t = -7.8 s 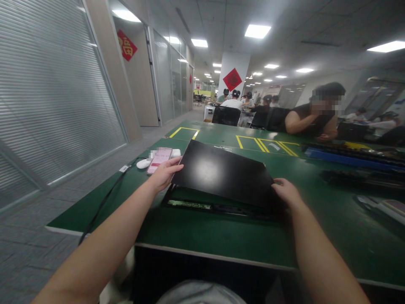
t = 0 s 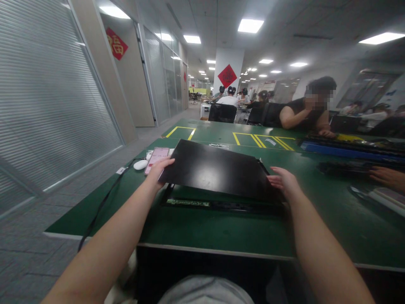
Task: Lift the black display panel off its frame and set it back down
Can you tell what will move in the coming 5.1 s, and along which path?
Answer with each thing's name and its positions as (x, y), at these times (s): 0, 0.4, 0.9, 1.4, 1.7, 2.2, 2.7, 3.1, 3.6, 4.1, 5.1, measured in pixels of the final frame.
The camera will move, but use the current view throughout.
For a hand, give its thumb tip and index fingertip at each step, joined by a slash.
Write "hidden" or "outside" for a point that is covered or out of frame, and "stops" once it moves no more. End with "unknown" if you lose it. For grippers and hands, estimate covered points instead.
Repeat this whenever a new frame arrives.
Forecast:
black display panel: (215, 169) (217, 170) (220, 174) (220, 174) (221, 174) (221, 174) stops
left hand: (176, 161)/(176, 157) (180, 164)/(181, 158) (184, 167)/(185, 163) (182, 168)/(186, 163) (183, 170)/(186, 162) (184, 171)/(185, 163) (184, 171)/(185, 163) (184, 171)/(185, 164) (184, 171)/(185, 164) (184, 171)/(184, 163) (184, 173)/(182, 169)
right hand: (273, 171)/(270, 168) (275, 170)/(272, 169) (275, 172)/(273, 173) (273, 174)/(271, 175) stops

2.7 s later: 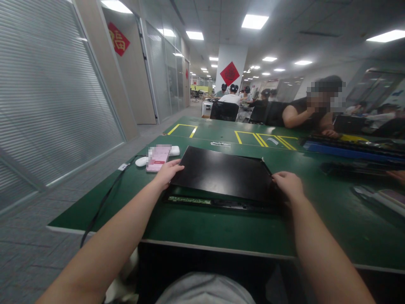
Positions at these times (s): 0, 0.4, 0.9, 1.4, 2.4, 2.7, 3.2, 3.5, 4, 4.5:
left hand: (186, 168)/(187, 161) (186, 169)/(187, 161) (186, 169)/(187, 161) (185, 169)/(186, 161) (186, 171)/(184, 167) (186, 173)/(184, 170) (186, 175)/(183, 173) (186, 175)/(183, 173) (186, 175)/(184, 174) (187, 176)/(185, 170)

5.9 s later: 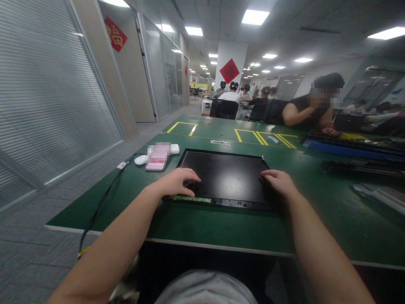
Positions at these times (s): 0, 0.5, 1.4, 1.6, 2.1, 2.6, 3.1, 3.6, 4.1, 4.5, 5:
left hand: (195, 196)/(201, 184) (195, 195)/(201, 185) (195, 194)/(200, 185) (195, 193)/(200, 184) (178, 172)/(181, 170) (174, 173)/(182, 170) (174, 173)/(181, 168) (174, 174)/(182, 168) (179, 170)/(182, 161) (184, 167)/(182, 158) (185, 168)/(186, 160)
right hand: (266, 176)/(261, 175) (266, 176)/(261, 175) (266, 176)/(261, 175) (266, 175)/(262, 174) (274, 178)/(270, 177) stops

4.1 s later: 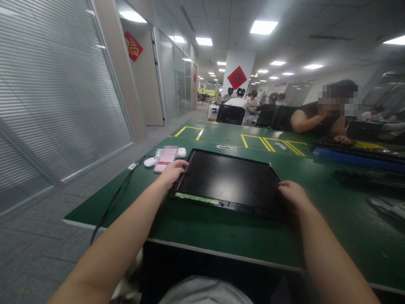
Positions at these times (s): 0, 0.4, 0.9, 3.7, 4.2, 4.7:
black display panel: (230, 179) (230, 180) (230, 180) hidden (302, 172) (303, 172)
left hand: (186, 173)/(189, 165) (190, 170)/(188, 162) (191, 171)/(193, 164) (194, 179)/(197, 172) stops

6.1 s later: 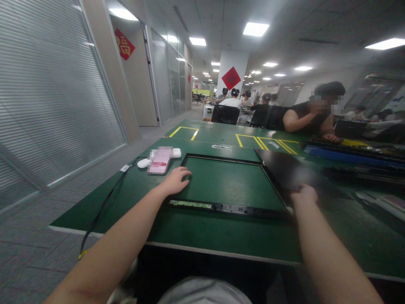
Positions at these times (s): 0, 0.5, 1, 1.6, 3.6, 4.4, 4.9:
black display panel: (292, 171) (289, 167) (284, 163) (237, 165) (223, 174) stops
left hand: (188, 181)/(192, 176) (189, 180)/(192, 176) (189, 175)/(191, 169) (175, 156)/(181, 155) (184, 170)/(185, 162) (185, 170)/(185, 165) (187, 171)/(187, 166)

